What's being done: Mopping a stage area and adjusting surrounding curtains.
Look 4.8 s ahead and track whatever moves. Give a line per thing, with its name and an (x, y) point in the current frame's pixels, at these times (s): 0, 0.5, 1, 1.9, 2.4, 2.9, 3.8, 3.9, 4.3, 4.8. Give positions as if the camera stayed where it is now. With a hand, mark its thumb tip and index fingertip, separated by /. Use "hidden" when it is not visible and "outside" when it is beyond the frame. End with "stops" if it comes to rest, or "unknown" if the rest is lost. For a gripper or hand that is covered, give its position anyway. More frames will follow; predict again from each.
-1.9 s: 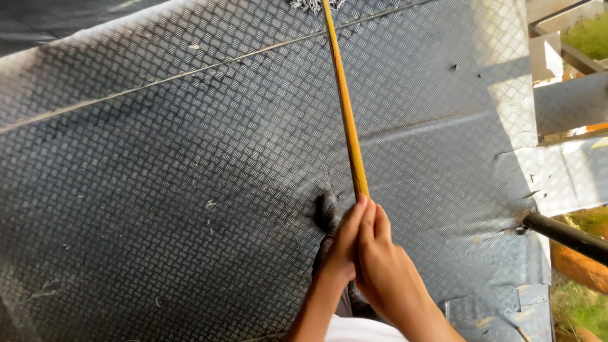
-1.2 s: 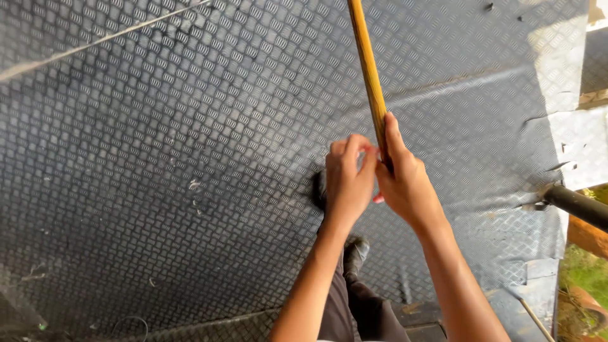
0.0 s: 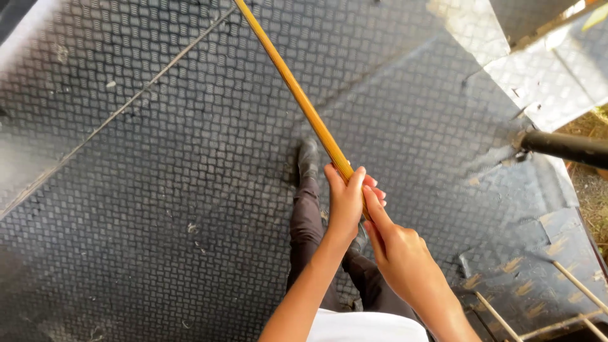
string mop with wooden handle: (293, 85) outside (276, 38) (370, 60) outside outside (509, 62) (506, 43) outside outside
left hand: (362, 168)/(350, 168) (293, 69)/(286, 69) (348, 135)/(335, 134) (415, 153)/(401, 152) (376, 5)/(362, 15) (395, 41)/(380, 49) (544, 181)/(517, 181) (543, 163)/(516, 163) outside outside
right hand: (369, 225)/(367, 186) (278, 98)/(284, 55) (361, 187)/(361, 148) (425, 216)/(429, 177) (395, 20)/outside (436, 68)/(429, 29) outside/(600, 209) outside/(593, 186) (543, 5)/outside outside

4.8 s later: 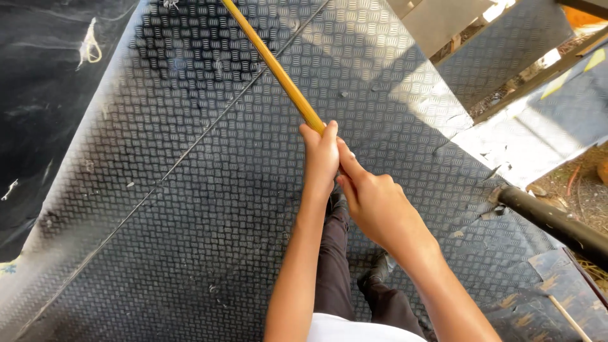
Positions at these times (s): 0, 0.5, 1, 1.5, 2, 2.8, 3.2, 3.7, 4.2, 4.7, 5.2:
string mop with wooden handle: (273, 65) (349, 160) (411, 234) (336, 73) outside (333, 207) (357, 277) outside outside (377, 341) (338, 279)
left hand: (333, 121)/(324, 125) (412, 225)/(398, 219) (468, 303)/(448, 293) (406, 163)/(391, 162) (312, 51)/(302, 62) (396, 257)/(385, 254) (406, 322)/(393, 313) outside outside outside (374, 312)/(365, 305)
right hand: (342, 177)/(339, 140) (432, 306)/(431, 258) outside/(480, 339) (409, 234)/(412, 190) (304, 96)/(306, 59) (408, 330)/(404, 292) outside outside outside outside outside

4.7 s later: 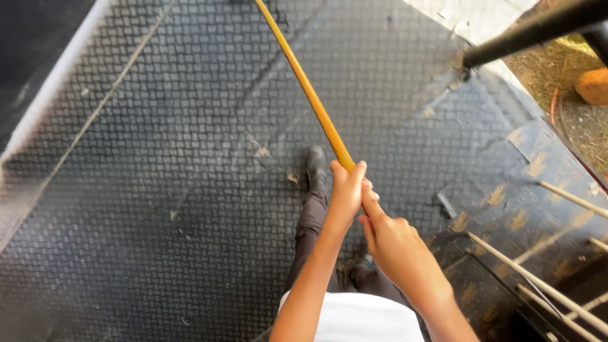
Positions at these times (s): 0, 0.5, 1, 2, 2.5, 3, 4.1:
string mop with wooden handle: (304, 82) outside (342, 79) outside outside outside (268, 32)
left hand: (364, 163)/(353, 167) (306, 75)/(301, 86) (400, 158)/(384, 160) (385, 82)/(374, 92) (365, 8)/(355, 22) (425, 68)/(410, 81) (345, 86)/(339, 97)
right hand: (364, 220)/(364, 182) (303, 114)/(309, 81) (414, 215)/(411, 177) (401, 111)/(400, 83) (382, 16)/outside (457, 102)/(449, 66) (362, 121)/(355, 94)

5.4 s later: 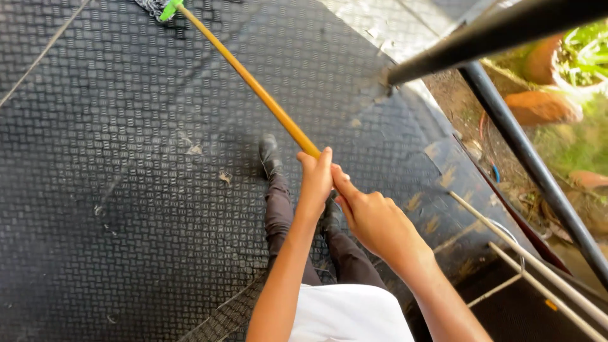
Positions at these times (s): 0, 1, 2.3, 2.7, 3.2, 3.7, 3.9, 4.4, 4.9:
string mop with wooden handle: (249, 80) outside (149, 88) (145, 188) outside outside outside outside outside
left hand: (327, 147)/(319, 153) (232, 63)/(229, 73) (248, 141)/(254, 150) (247, 189)/(259, 197) (128, 183)/(139, 186) outside outside outside outside
right hand: (340, 198)/(335, 165) (223, 93)/(228, 67) (255, 201)/(246, 162) (249, 270)/(234, 230) (83, 239)/(78, 222) outside outside outside outside

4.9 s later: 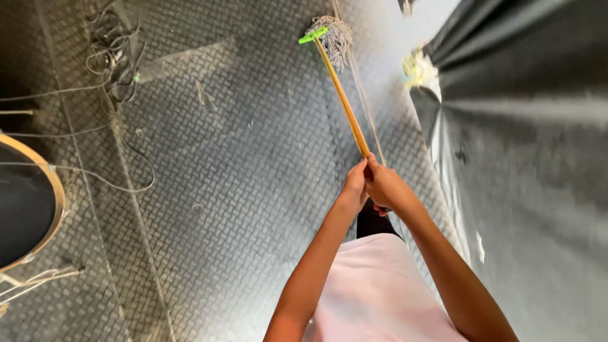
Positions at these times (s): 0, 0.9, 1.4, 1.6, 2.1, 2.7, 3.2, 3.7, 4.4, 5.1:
string mop with wooden handle: (342, 95) outside outside outside outside outside outside outside outside outside
left hand: (364, 159)/(376, 163) outside outside outside outside outside outside outside outside outside
right hand: (371, 176)/(371, 153) outside outside outside outside outside outside outside outside outside

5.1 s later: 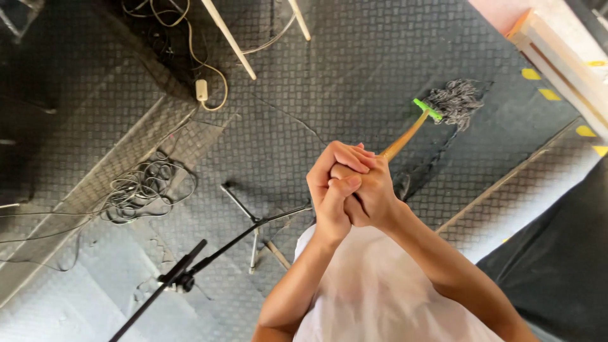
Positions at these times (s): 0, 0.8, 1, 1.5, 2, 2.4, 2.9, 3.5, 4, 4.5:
string mop with wooden handle: (405, 139) (348, 149) (378, 132) (461, 70) (542, 30) (480, 74) (375, 124) (448, 28) (445, 31) (372, 133)
left hand: (354, 179)/(360, 171) (274, 212)/(278, 194) (315, 190)/(320, 175) (388, 131)/(399, 111) (461, 103)/(473, 85) (403, 152)/(412, 137) (324, 201)/(325, 186) (405, 106)/(408, 87) (392, 115)/(390, 99) (315, 202)/(313, 188)
right hand: (335, 182)/(342, 188) (282, 216)/(288, 211) (320, 197)/(326, 196) (381, 145)/(383, 139) (450, 114)/(448, 110) (388, 155)/(393, 155) (314, 203)/(322, 198) (389, 116)/(395, 115) (384, 130)/(384, 123) (315, 209)/(316, 202)

